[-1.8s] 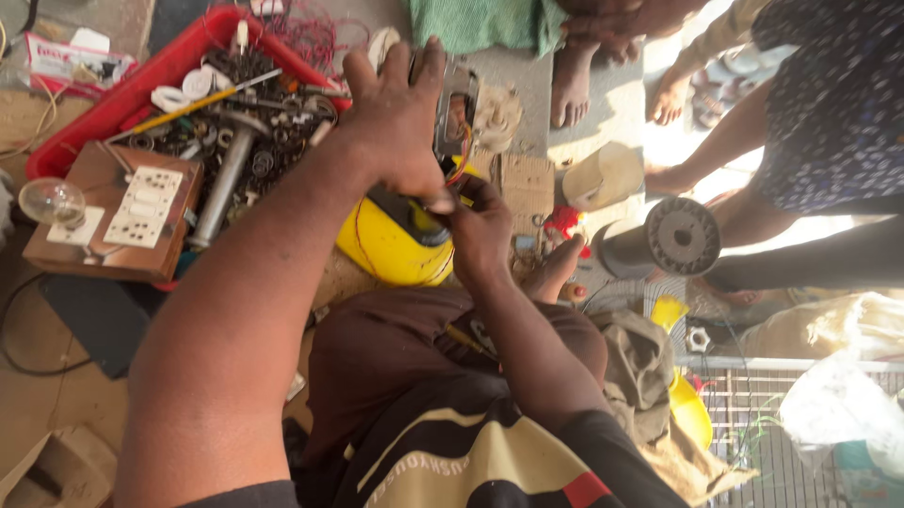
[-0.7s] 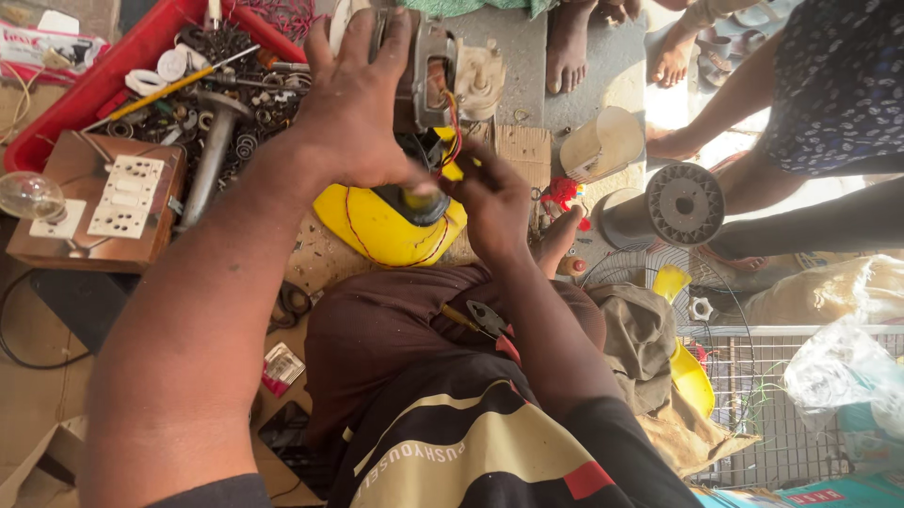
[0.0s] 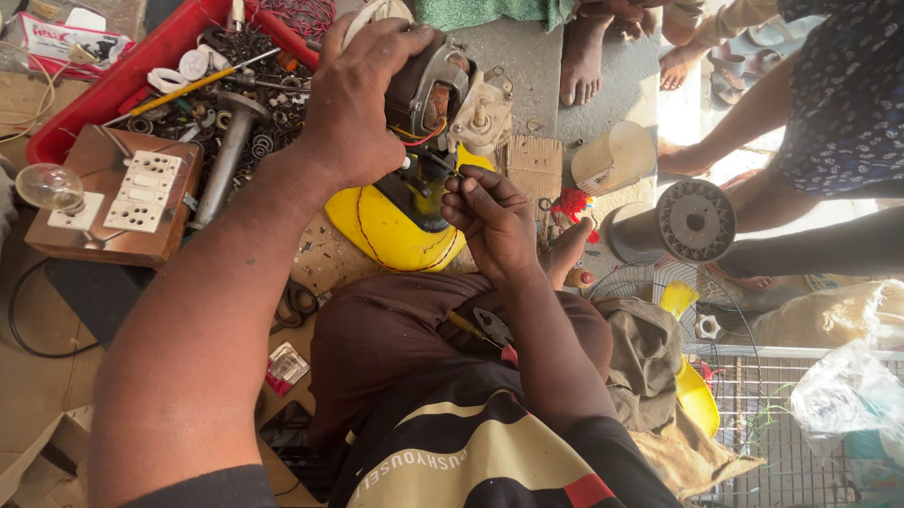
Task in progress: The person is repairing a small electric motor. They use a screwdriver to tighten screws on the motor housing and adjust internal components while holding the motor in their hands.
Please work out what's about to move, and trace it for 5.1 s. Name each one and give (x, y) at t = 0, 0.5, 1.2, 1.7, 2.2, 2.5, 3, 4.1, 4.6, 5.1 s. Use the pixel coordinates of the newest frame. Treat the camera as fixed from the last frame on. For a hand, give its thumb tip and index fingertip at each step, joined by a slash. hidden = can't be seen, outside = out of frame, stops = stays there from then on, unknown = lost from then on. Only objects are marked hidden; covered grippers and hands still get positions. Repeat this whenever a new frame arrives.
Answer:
fan motor on yellow base: (431, 102) (434, 102) (439, 106) (440, 110) (441, 113) (445, 114) (442, 112) stops
small yellow-handled screwdriver: (463, 323) (463, 323) (463, 323) (463, 323) (457, 317) (531, 243) (502, 202) (483, 195) (478, 192) (474, 208)
left hand: (394, 127)/(423, 35) (402, 129)/(425, 40) (418, 124)/(437, 39) unknown
right hand: (474, 183)/(467, 171) (473, 173)/(469, 166) (446, 161)/(447, 161) (493, 205)/(488, 201) (456, 317)/(459, 302) (543, 248)/(555, 236) (490, 210)/(500, 187) (463, 208)/(473, 182) (482, 196)/(489, 185) (466, 188)/(455, 221)

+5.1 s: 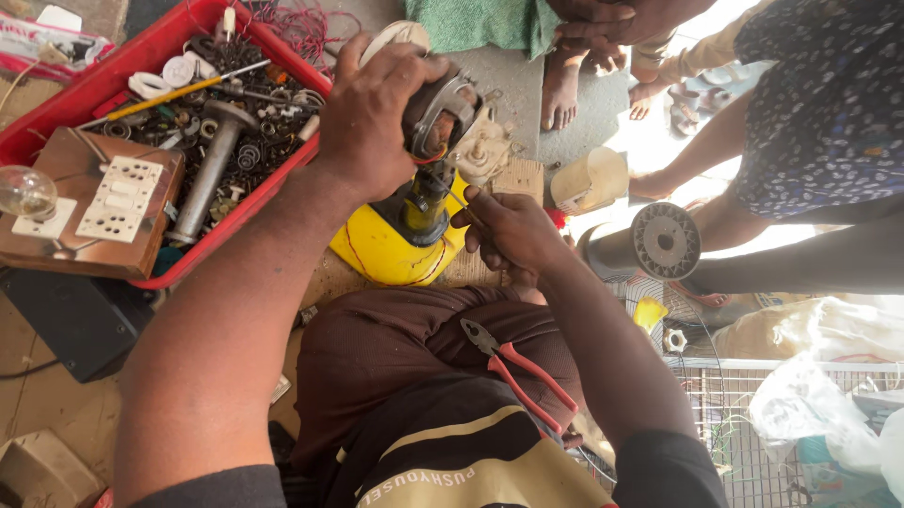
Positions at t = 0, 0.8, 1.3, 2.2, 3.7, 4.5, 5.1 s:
left hand: (424, 141)/(442, 66) (412, 134)/(438, 61) (434, 130)/(444, 66) (427, 129)/(439, 74) (430, 134)/(443, 74) (438, 121)/(441, 66) (428, 130)/(445, 75)
right hand: (465, 196)/(452, 228) (472, 199)/(472, 216) (470, 199)/(464, 220) (470, 211)/(480, 201) (467, 191)/(450, 223) (469, 203)/(466, 221) (469, 208)/(460, 205)

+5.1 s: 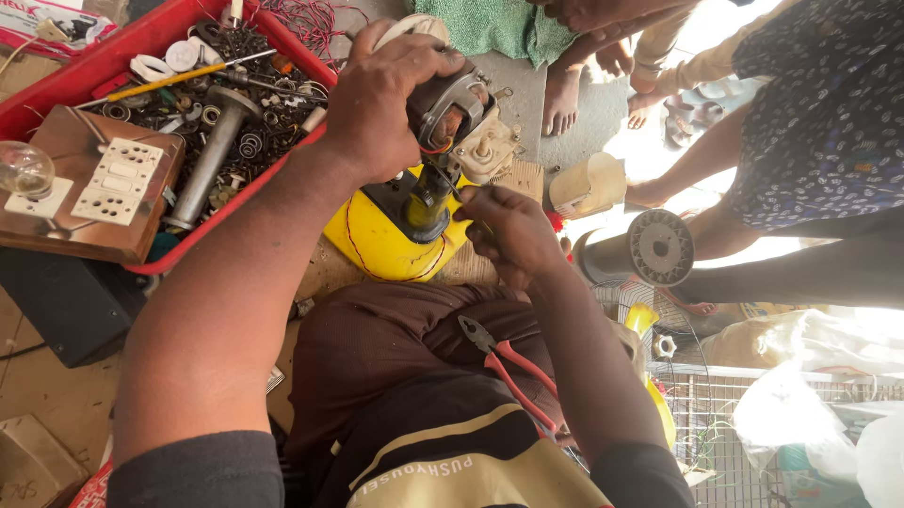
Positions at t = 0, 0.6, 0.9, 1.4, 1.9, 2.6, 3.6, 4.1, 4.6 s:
fan motor on yellow base: (449, 119) (444, 115) (448, 113) (447, 110) (443, 114) (442, 110) (464, 100) (456, 120) (446, 120)
left hand: (432, 119)/(453, 64) (418, 128)/(447, 62) (434, 122)/(455, 62) (436, 130)/(453, 62) (452, 113)/(456, 57) (448, 110)/(450, 57) (501, 155)/(451, 62) (485, 179)/(462, 58) (480, 173)/(468, 64)
right hand: (470, 200)/(460, 197) (456, 208)/(474, 185) (470, 191)/(458, 197) (461, 206)/(454, 194) (457, 210)/(461, 192) (457, 201)/(465, 186) (474, 177)/(465, 186) (455, 213)/(462, 194) (457, 194)/(445, 189)

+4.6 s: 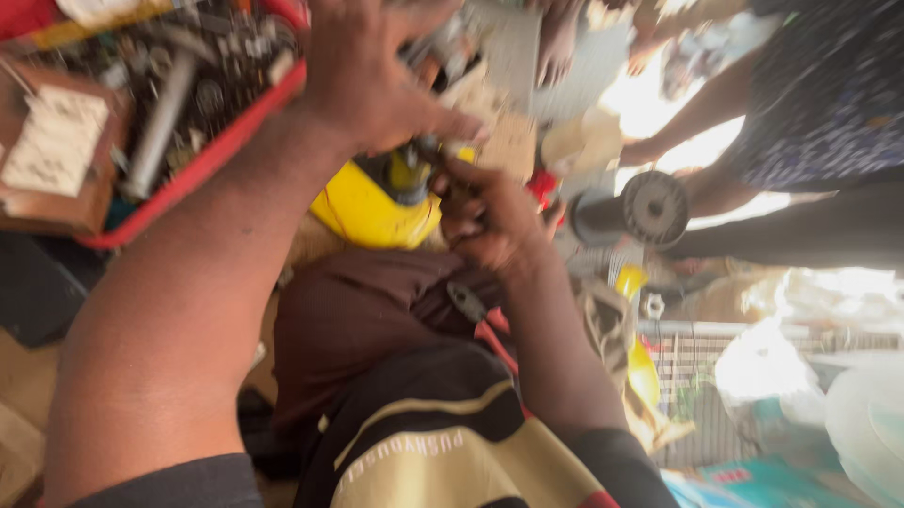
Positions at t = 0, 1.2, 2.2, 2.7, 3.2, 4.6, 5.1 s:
fan motor on yellow base: (438, 68) (438, 44) (454, 49) (444, 66) (435, 81) (441, 62) (444, 51)
small yellow-handled screwdriver: (445, 172) (437, 140) (447, 145) (450, 173) (452, 197) (519, 97) (522, 86)
right hand: (452, 156)/(438, 150) (436, 157)/(433, 137) (448, 163)/(448, 141) (434, 148)/(439, 136) (441, 153)/(432, 161) (521, 104)/(529, 80) (536, 70)/(528, 92)

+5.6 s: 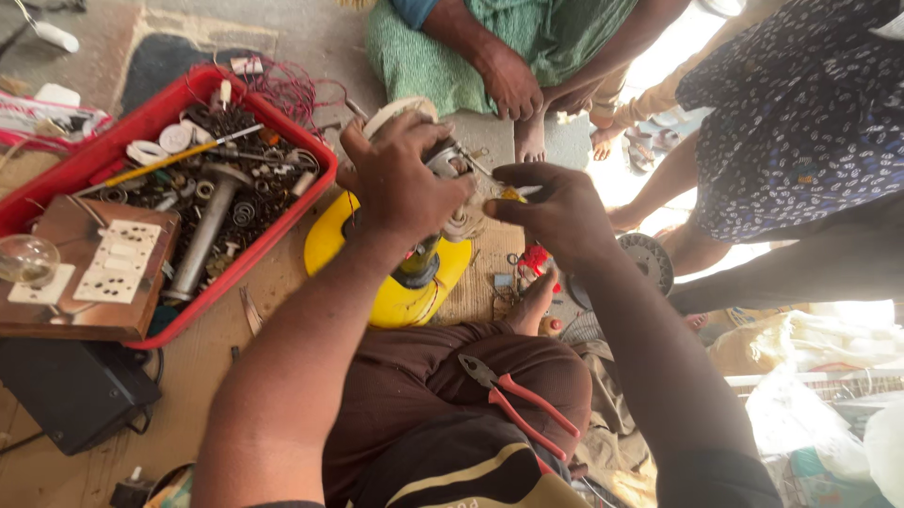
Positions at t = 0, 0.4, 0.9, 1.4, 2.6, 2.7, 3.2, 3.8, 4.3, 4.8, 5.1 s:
small yellow-handled screwdriver: (506, 189) (510, 179) (499, 180) (508, 180) (499, 181) (503, 184) (495, 182) (497, 182) (498, 185) (490, 172) (489, 173)
left hand: (464, 178)/(441, 129) (464, 174)/(453, 130) (465, 168)/(461, 140) (465, 169)/(463, 143) (463, 170)/(460, 142) (461, 170)/(457, 136) (460, 171)/(448, 127) (458, 166)/(448, 127) (460, 171)/(451, 130) stops
right hand: (498, 188)/(498, 175) (504, 186)/(514, 164) (506, 177)/(501, 193) (496, 188)/(508, 162) (507, 172)/(500, 195) (494, 189)/(498, 179) (492, 191)/(496, 179) (491, 194)/(494, 170) (490, 191)/(495, 175) (500, 178)/(495, 176) (501, 170)/(503, 172)

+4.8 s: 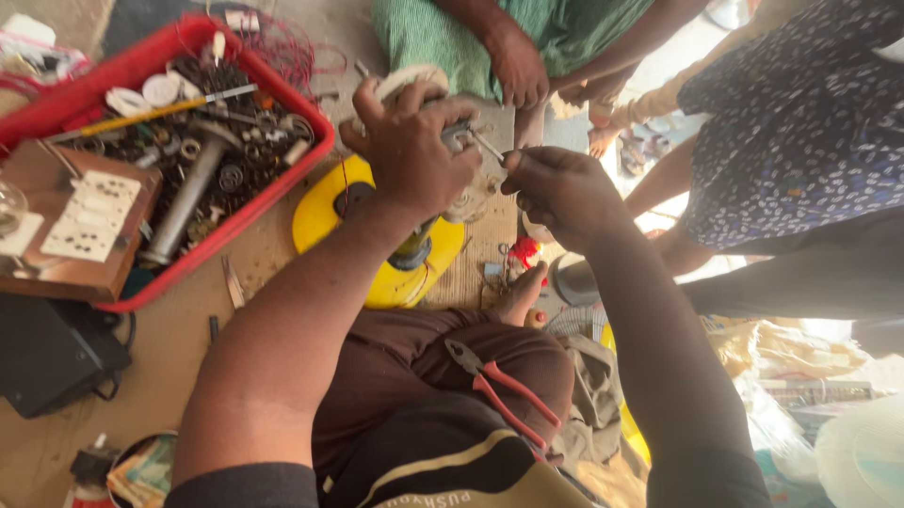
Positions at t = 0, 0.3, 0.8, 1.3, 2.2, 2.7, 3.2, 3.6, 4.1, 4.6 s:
left hand: (468, 154)/(467, 117) (467, 153)/(465, 119) (465, 158)/(462, 121) (468, 152)/(454, 100) (469, 142)/(439, 76) (476, 138)/(427, 85) (473, 145)/(441, 87) (469, 149)/(463, 106) (465, 152)/(459, 115) (463, 153)/(458, 115)
right hand: (513, 167)/(506, 164) (515, 158)/(515, 161) (496, 168)/(504, 152) (505, 171)/(514, 151) (512, 154)/(513, 156) (511, 141)/(509, 165) (529, 183)/(515, 164) (505, 159)/(512, 141) (496, 172)/(503, 155) (498, 179)/(496, 163)

